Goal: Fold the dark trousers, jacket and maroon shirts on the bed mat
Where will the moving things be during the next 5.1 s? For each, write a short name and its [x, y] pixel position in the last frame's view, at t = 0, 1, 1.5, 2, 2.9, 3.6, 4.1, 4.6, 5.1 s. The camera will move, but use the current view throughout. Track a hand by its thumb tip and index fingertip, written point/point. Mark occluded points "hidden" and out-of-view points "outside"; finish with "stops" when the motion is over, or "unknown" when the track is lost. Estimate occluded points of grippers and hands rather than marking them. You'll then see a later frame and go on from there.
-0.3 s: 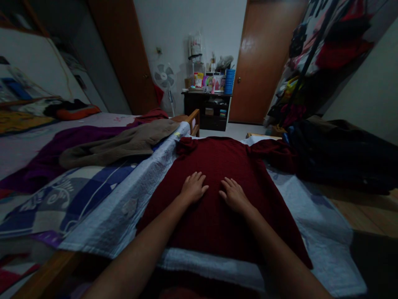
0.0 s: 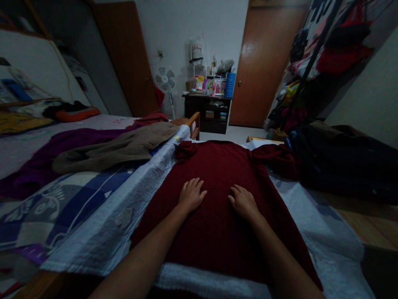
left hand: [205, 191]/[203, 181] [206, 191]/[203, 181] [205, 166]/[201, 161] [191, 155]/[185, 141] [203, 159]/[206, 156] [186, 177]/[188, 169] [175, 182]/[177, 177] [168, 189]/[175, 182] [175, 190]/[183, 179]
right hand: [229, 196]/[230, 189] [219, 174]/[220, 169] [219, 175]/[220, 169] [220, 175]/[221, 169] [221, 174]/[221, 167] [212, 175]/[210, 162] [221, 170]/[221, 157] [233, 164]/[230, 162] [238, 156]/[236, 158]

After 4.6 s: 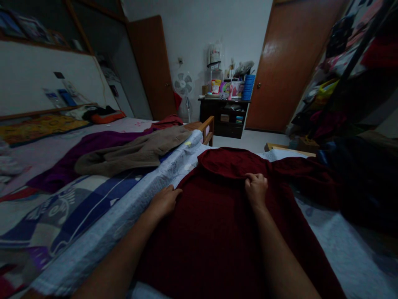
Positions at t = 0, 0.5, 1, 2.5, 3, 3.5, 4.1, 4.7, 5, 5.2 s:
maroon long-sleeved shirt: [223, 206] [224, 207] [231, 209] [233, 217] [241, 224] [242, 228] [245, 229] [234, 213] stops
left hand: [174, 200]/[183, 193] [180, 204]/[191, 192] [204, 220]/[212, 200] [188, 273]/[199, 256] [184, 281]/[201, 266] [184, 290]/[196, 277] [214, 224]/[217, 210] [216, 210]/[214, 196] [217, 186]/[217, 177] [218, 182]/[217, 177]
right hand: [249, 178]/[245, 175] [255, 170]/[253, 172] [267, 171]/[264, 170] [262, 182]/[265, 180] [280, 179]/[280, 177] [291, 177]/[293, 173] [288, 182]/[293, 172] [226, 192]/[226, 185] [230, 183]/[229, 176] [228, 187]/[227, 179]

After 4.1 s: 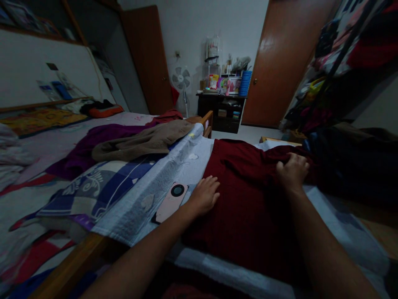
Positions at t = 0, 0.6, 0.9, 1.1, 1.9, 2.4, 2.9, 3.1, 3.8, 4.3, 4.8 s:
maroon long-sleeved shirt: [243, 198] [235, 188] [235, 188] [235, 188] [237, 178] [238, 176] [238, 176] [237, 177] [237, 180] [238, 183] [240, 180]
left hand: [219, 195]/[221, 186] [219, 188]/[216, 179] [219, 170]/[218, 163] [220, 167]/[218, 163] [220, 152]/[220, 149] [222, 149]/[220, 146] [221, 149]/[220, 145] [221, 149]/[220, 147] [228, 165]/[224, 158] stops
right hand: [277, 163]/[281, 155] [226, 175]/[226, 170] [230, 168]/[229, 162] [228, 171]/[227, 165] [229, 171]/[227, 165] [233, 170]/[229, 165] [237, 170]/[233, 166] [237, 170]/[233, 166] [238, 168]/[235, 165] [269, 185]/[278, 170] [282, 175]/[285, 165]

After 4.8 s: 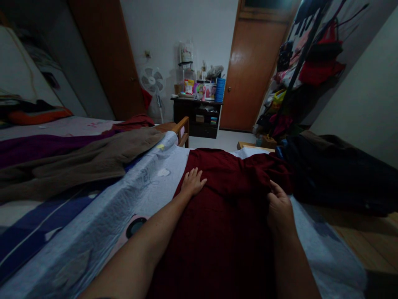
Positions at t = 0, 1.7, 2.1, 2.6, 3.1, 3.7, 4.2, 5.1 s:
maroon long-sleeved shirt: [218, 205] [214, 207] [215, 205] [217, 203] [218, 202] [216, 203] [217, 209] [219, 219]
right hand: [263, 193]/[265, 179] [216, 187]/[215, 182] [220, 186]/[217, 181] [223, 187]/[219, 188] [220, 185]/[222, 194] [221, 187]/[221, 184] [224, 185]/[222, 185] [196, 222]/[198, 206]

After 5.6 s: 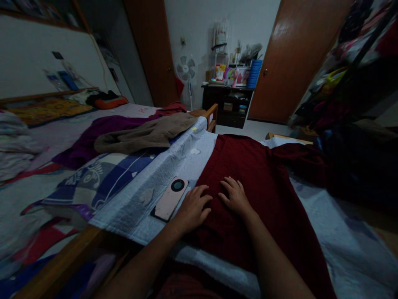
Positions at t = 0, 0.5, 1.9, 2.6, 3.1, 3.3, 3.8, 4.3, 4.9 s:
left hand: [209, 210]/[213, 202] [214, 220]/[215, 211] [203, 206]/[210, 204] [220, 212]/[223, 194] [221, 211]/[223, 194] [228, 208]/[230, 193] [230, 206]/[233, 190] [233, 202]/[236, 188] [269, 181]/[264, 170]
right hand: [220, 194]/[220, 182] [226, 177]/[227, 169] [224, 179]/[225, 171] [228, 184]/[229, 176] [263, 193]/[261, 185] [282, 195]/[282, 187] [297, 178]/[318, 163] [284, 173]/[284, 172] [280, 200]/[275, 197]

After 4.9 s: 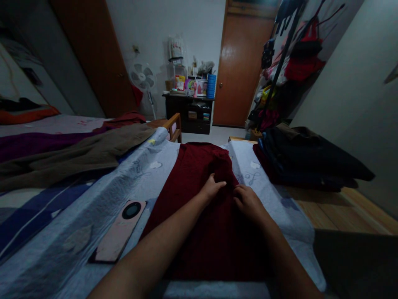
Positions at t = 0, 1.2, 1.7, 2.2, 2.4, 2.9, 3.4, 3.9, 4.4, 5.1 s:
maroon long-sleeved shirt: [204, 196] [194, 196] stops
left hand: [226, 183]/[222, 173] [183, 151]/[184, 146] [166, 147]/[170, 143] [166, 168]/[159, 157] [179, 172]/[180, 161] [191, 166]/[194, 157] [188, 159]/[194, 157] [204, 169]/[206, 169] [201, 170]/[202, 170] [216, 168]/[216, 163]
right hand: [235, 198]/[232, 196] [223, 212]/[217, 197] [208, 215]/[204, 203] [201, 218]/[195, 217] [210, 203]/[206, 197] [202, 209]/[202, 196] [202, 209]/[202, 196] [213, 184]/[208, 181] [210, 184]/[209, 178] [219, 182]/[215, 177]

